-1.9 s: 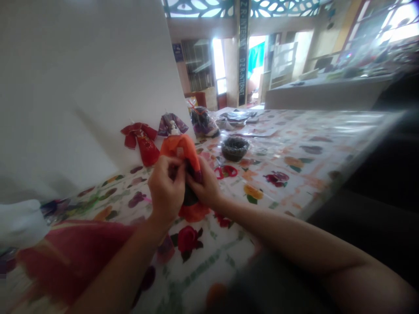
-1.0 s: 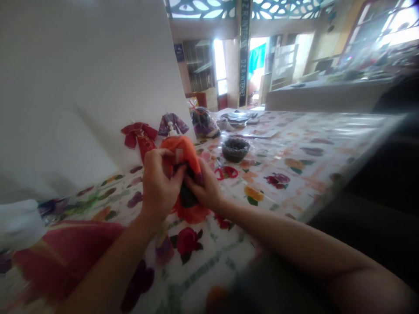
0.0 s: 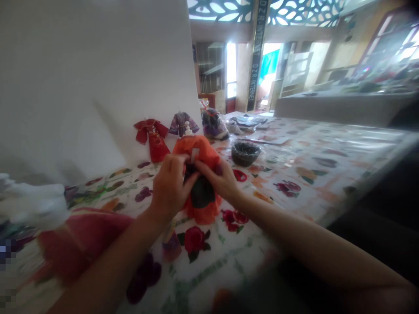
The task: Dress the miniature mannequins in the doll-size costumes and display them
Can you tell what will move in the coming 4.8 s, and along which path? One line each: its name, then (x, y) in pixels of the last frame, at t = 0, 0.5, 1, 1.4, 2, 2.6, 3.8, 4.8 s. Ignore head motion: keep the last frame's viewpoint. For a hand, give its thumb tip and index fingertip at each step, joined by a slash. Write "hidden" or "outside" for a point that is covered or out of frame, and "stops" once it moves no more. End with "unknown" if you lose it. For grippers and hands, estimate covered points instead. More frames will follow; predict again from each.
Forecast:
miniature mannequin in orange costume: (200, 179) (199, 179) (199, 179) (198, 180) (199, 185) (198, 177) (193, 180) (189, 180)
left hand: (195, 171)/(190, 160) (195, 175)/(189, 161) (192, 173)/(190, 161) (186, 163)/(177, 152) (188, 132)/(184, 133) (186, 136)/(184, 131) (186, 143)/(183, 136) (190, 150)/(183, 140)
right hand: (196, 162)/(196, 160) (201, 160)/(195, 161) (196, 164)/(195, 160) (196, 167)/(197, 160) (201, 182)/(205, 154) (220, 168)/(214, 150) (187, 165)/(189, 151) (196, 145)/(201, 142)

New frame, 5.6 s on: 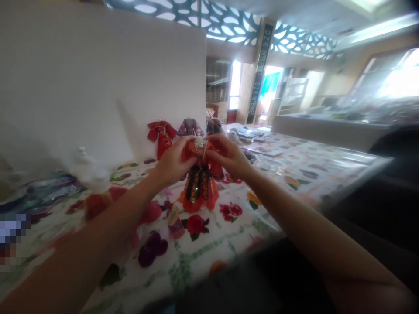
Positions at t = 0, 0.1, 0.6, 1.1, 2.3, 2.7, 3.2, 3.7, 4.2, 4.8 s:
left hand: (198, 158)/(199, 139) (198, 159)/(198, 139) (198, 159)/(198, 138) (198, 162)/(194, 163) (195, 165)/(195, 165) (197, 164)/(194, 166) (192, 166)/(192, 166) (193, 162)/(192, 164) (195, 161)/(195, 164) (197, 162)/(196, 164)
right hand: (206, 152)/(204, 143) (205, 153)/(204, 142) (203, 155)/(201, 140) (204, 154)/(202, 139) (203, 159)/(202, 137) stops

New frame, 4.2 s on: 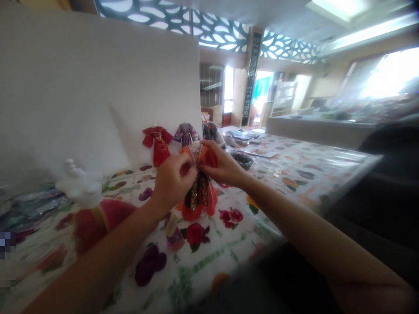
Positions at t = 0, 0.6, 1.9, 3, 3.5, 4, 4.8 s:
left hand: (192, 168)/(192, 171) (195, 168)/(193, 171) (200, 165)/(194, 155) stops
right hand: (201, 167)/(198, 143) (201, 168)/(198, 142) (219, 155)/(215, 147) (206, 174)/(204, 178) (206, 174)/(206, 178) (208, 173)/(204, 171) (205, 171)/(202, 173)

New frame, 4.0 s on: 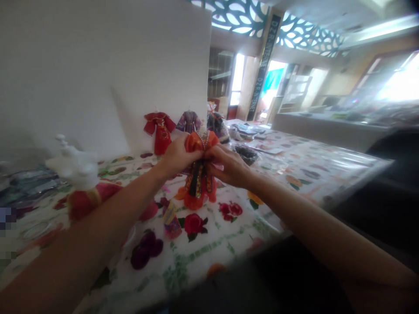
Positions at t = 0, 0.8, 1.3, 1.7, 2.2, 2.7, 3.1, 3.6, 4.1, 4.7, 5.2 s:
right hand: (211, 164)/(208, 162) (208, 162)/(205, 163) (208, 162)/(205, 163) (208, 162)/(204, 161) (207, 163)/(203, 163) (209, 162)/(206, 162) (208, 162)/(205, 162) (206, 163)/(202, 165) (206, 166)/(205, 169) stops

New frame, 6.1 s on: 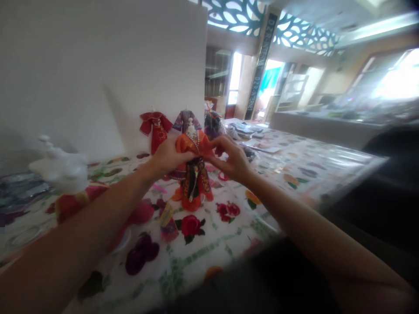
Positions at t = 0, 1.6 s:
right hand: (205, 156)/(210, 152) (222, 139)/(216, 139)

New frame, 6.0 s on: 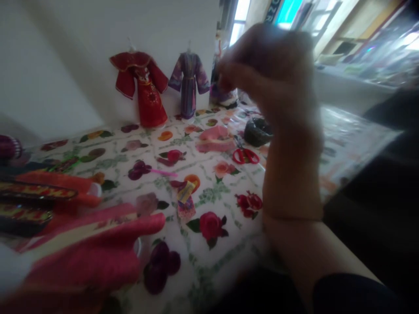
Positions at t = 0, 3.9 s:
right hand: (221, 76)/(218, 80) (78, 157)/(82, 171)

